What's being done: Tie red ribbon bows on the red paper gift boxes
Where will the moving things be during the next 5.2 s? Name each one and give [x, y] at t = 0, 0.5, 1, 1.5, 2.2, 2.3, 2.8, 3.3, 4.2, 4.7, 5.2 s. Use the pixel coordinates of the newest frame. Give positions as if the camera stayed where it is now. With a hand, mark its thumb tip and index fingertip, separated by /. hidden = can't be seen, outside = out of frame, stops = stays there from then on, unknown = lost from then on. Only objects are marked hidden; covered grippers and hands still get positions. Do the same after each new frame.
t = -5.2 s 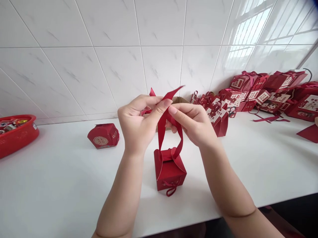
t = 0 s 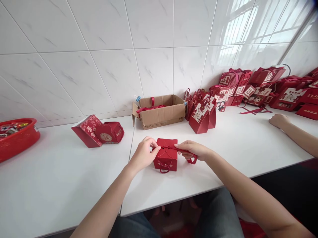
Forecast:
square red paper gift box: [166, 155] [167, 157] [167, 158] [166, 158] [169, 159] [170, 159] [170, 159] [170, 159] [169, 161] [170, 161] [166, 152]
red satin ribbon: [170, 147] [171, 149] [169, 150] [169, 150] [169, 146] [169, 146] [170, 143] [172, 146] [172, 146] [168, 141] [161, 131]
left hand: [159, 146]/[157, 150] [160, 147]/[158, 152] [159, 148]/[158, 153] [159, 148]/[158, 152] [161, 150]/[159, 154] [161, 150]/[159, 155] [171, 136]/[169, 136] [161, 142]/[157, 144] [161, 146]/[150, 155] [176, 129]/[167, 138] [147, 120]/[152, 117]
right hand: [174, 145]/[184, 154] [176, 147]/[184, 154] [175, 151]/[185, 152] [175, 148]/[178, 153] [172, 143]/[168, 136] [172, 142]/[167, 136] [172, 143]/[169, 137] [173, 145]/[173, 149] [173, 146]/[171, 151] [171, 149]/[169, 154] [163, 136]/[166, 144]

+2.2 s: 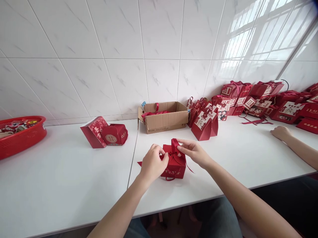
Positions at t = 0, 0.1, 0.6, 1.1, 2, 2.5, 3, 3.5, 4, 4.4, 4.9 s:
square red paper gift box: [174, 163] [174, 162] [175, 162] [175, 162] [174, 164] [175, 164] [171, 156] [171, 159] stops
red satin ribbon: [174, 149] [174, 149] [175, 147] [177, 150] [177, 150] [174, 145] [166, 135] [169, 142] [169, 143] stops
left hand: [166, 153]/[163, 157] [166, 154]/[164, 158] [177, 140]/[175, 141] [166, 145]/[162, 147] [166, 149]/[155, 157] [183, 134]/[174, 142] [154, 123]/[158, 121] [169, 143]/[169, 144] [170, 142]/[170, 147] [169, 147]/[169, 146] [167, 146]/[168, 148]
right hand: [178, 147]/[173, 140] [177, 146]/[172, 141] [178, 147]/[174, 141] [179, 149]/[178, 153] [178, 150]/[175, 155] [176, 152]/[174, 158] [168, 140]/[170, 148] [169, 145]/[171, 154] [170, 145]/[172, 144] [171, 145]/[171, 147] [174, 145]/[172, 149]

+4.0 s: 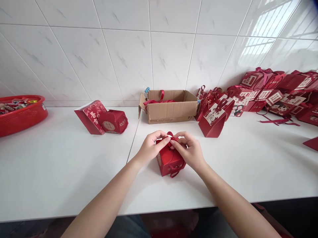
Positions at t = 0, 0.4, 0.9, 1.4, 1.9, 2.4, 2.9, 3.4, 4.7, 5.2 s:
square red paper gift box: [171, 159] [170, 158] [169, 158] [169, 158] [169, 157] [170, 157] [165, 167] stops
red satin ribbon: [170, 138] [170, 140] [171, 140] [169, 140] [170, 141] [171, 141] [174, 158] stops
left hand: [171, 137]/[171, 143] [170, 143]/[170, 141] [167, 141]/[168, 144] [169, 141]/[166, 139] [167, 142]/[167, 141] [170, 144]/[170, 147] [169, 150]/[168, 153] [167, 151]/[167, 155] [164, 149]/[169, 149] [161, 151]/[167, 153]
right hand: [172, 141]/[174, 140] [172, 141]/[172, 143] [176, 141]/[174, 145] [171, 143]/[172, 148] [172, 141]/[171, 148] [172, 143]/[171, 150] [181, 138]/[179, 141] [200, 169]/[204, 174] [180, 149]/[167, 156] [177, 153]/[167, 161]

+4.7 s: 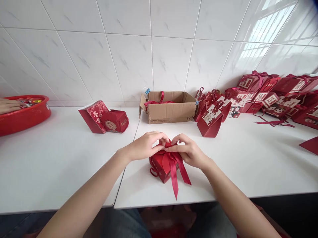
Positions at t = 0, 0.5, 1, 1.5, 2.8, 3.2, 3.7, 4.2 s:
left hand: [164, 146]/[168, 146] [160, 148]/[166, 150] [163, 147]/[163, 149] [154, 144]/[161, 140] [162, 146]/[161, 149] [162, 144]/[166, 148] [162, 147]/[162, 148] [166, 145]/[163, 148]
right hand: [178, 147]/[166, 152] [175, 150]/[166, 157] [175, 150]/[165, 156] [177, 150]/[165, 156] [177, 149]/[166, 157] [177, 150]/[166, 157] [178, 147]/[170, 136] [178, 138]/[174, 137]

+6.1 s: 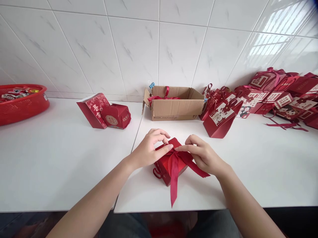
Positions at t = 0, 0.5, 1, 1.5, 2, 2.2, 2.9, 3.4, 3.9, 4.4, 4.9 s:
square red paper gift box: [170, 163] [171, 163] [172, 162] [171, 162] [171, 160] [171, 160] [172, 158] [173, 156] [173, 158] stops
left hand: [172, 146]/[168, 151] [171, 145]/[166, 151] [172, 144]/[166, 151] [173, 140]/[170, 144] [156, 151]/[146, 163] [164, 168]/[157, 179] [175, 181]/[184, 175] [174, 171]/[181, 174] [165, 178]/[177, 178] [174, 187]/[174, 187] [158, 155]/[155, 155]
right hand: [192, 149]/[175, 151] [191, 148]/[175, 150] [185, 153]/[177, 142] [184, 151]/[175, 149] [185, 152]/[173, 150] [185, 153]/[172, 151] [185, 152]/[172, 151] [186, 151]/[173, 149] [185, 151]/[173, 150] [185, 152]/[172, 150] [185, 153]/[171, 157]

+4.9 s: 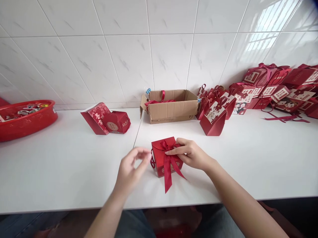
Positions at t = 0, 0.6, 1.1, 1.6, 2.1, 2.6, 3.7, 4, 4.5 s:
left hand: [152, 154]/[151, 155] [165, 145]/[166, 146] [163, 140]/[160, 145] [159, 140]/[159, 139] [166, 147]/[169, 148] [168, 150]/[168, 152] [161, 143]/[163, 142] [166, 150]/[167, 151] [166, 152]/[167, 153]
right hand: [178, 152]/[165, 156] [178, 152]/[165, 155] [180, 153]/[163, 155] [180, 153]/[163, 155] [175, 153]/[170, 143] [175, 149]/[172, 143] [177, 148]/[173, 139] [175, 150]/[174, 144] [173, 144]/[187, 155]

